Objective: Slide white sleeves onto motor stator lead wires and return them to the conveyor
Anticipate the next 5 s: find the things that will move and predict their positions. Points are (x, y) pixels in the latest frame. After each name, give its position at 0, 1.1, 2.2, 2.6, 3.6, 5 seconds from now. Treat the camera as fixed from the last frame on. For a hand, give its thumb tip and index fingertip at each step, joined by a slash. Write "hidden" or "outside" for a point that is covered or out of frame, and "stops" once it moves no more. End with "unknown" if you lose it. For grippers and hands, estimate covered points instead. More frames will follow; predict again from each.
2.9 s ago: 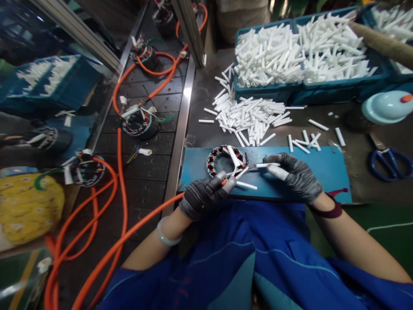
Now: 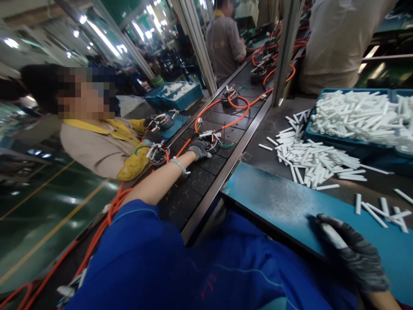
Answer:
motor stator with orange cable: (208, 142) (266, 188) (273, 195) (273, 193) (274, 188) (271, 189)
left hand: (214, 156)/(211, 146) (251, 162)/(255, 160) (280, 191)/(276, 187) (273, 193)/(272, 196) (258, 197)/(267, 186) (266, 200)/(269, 190)
right hand: (321, 230)/(320, 220) (261, 204)/(265, 190) (287, 198)/(281, 186) (277, 190)/(277, 188) (287, 215)/(286, 204) (338, 202)/(341, 196)

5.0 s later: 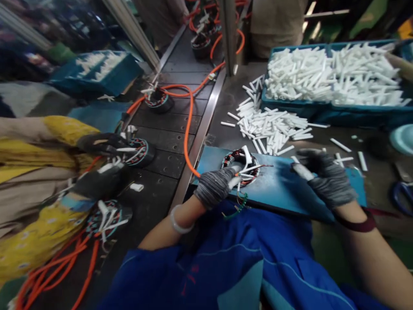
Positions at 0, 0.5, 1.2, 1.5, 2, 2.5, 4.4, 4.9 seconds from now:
motor stator with orange cable: (240, 168) (242, 168) (245, 167) (245, 167) (240, 168) (238, 168) (211, 160) (144, 158)
white insulating sleeve: (296, 161) (261, 169) (262, 160) (264, 166) (265, 162) (262, 161) (226, 163) hidden
right hand: (295, 165)/(297, 158) (268, 171)/(266, 167) (266, 167)/(266, 166) (273, 169)/(275, 159) (257, 184)/(255, 183) (271, 177)/(267, 179) unknown

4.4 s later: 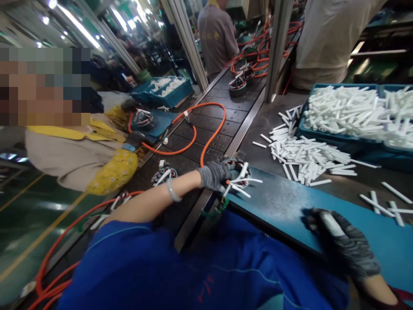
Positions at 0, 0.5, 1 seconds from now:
motor stator with orange cable: (235, 174) (179, 159) hidden

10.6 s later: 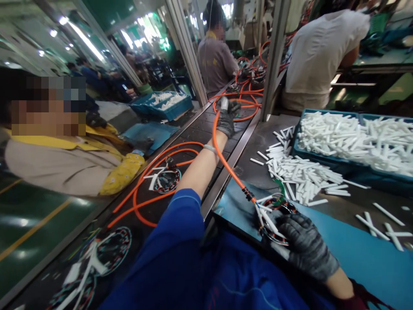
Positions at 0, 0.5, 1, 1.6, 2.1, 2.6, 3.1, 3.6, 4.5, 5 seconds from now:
motor stator with orange cable: (276, 220) (273, 217) (282, 215) stops
right hand: (274, 237)/(276, 225) (281, 241)/(276, 229) (305, 228)/(298, 207) (314, 223)/(308, 211) (304, 214)/(295, 203) (299, 200)/(288, 199) (302, 216)/(285, 207) (289, 214)/(283, 212) (299, 216)/(290, 208) (293, 249)/(288, 233)

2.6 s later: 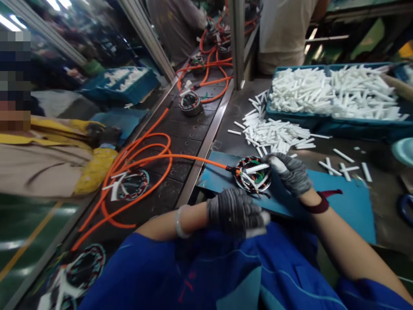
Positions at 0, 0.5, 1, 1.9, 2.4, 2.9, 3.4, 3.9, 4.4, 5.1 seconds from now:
motor stator with orange cable: (252, 175) (256, 174) (255, 174) (257, 174) (255, 174) (249, 171) (245, 171) (242, 171) (251, 168) (250, 169)
left hand: (262, 220)/(262, 208) (253, 170)/(253, 166) (255, 177)/(254, 177) (262, 174)/(250, 173) (240, 191)/(252, 174) (254, 181)/(247, 175) (248, 179)/(250, 156) (236, 183)/(233, 170) (253, 182)/(249, 173) (245, 182)/(244, 178)
right hand: (269, 158)/(262, 161) (271, 171)/(260, 168) (261, 172)/(257, 172) (270, 172)/(264, 168) (267, 200)/(263, 189) (263, 180)/(258, 163) (252, 179)/(238, 166) (256, 175)/(252, 176) (278, 164)/(272, 157) (268, 195)/(266, 195)

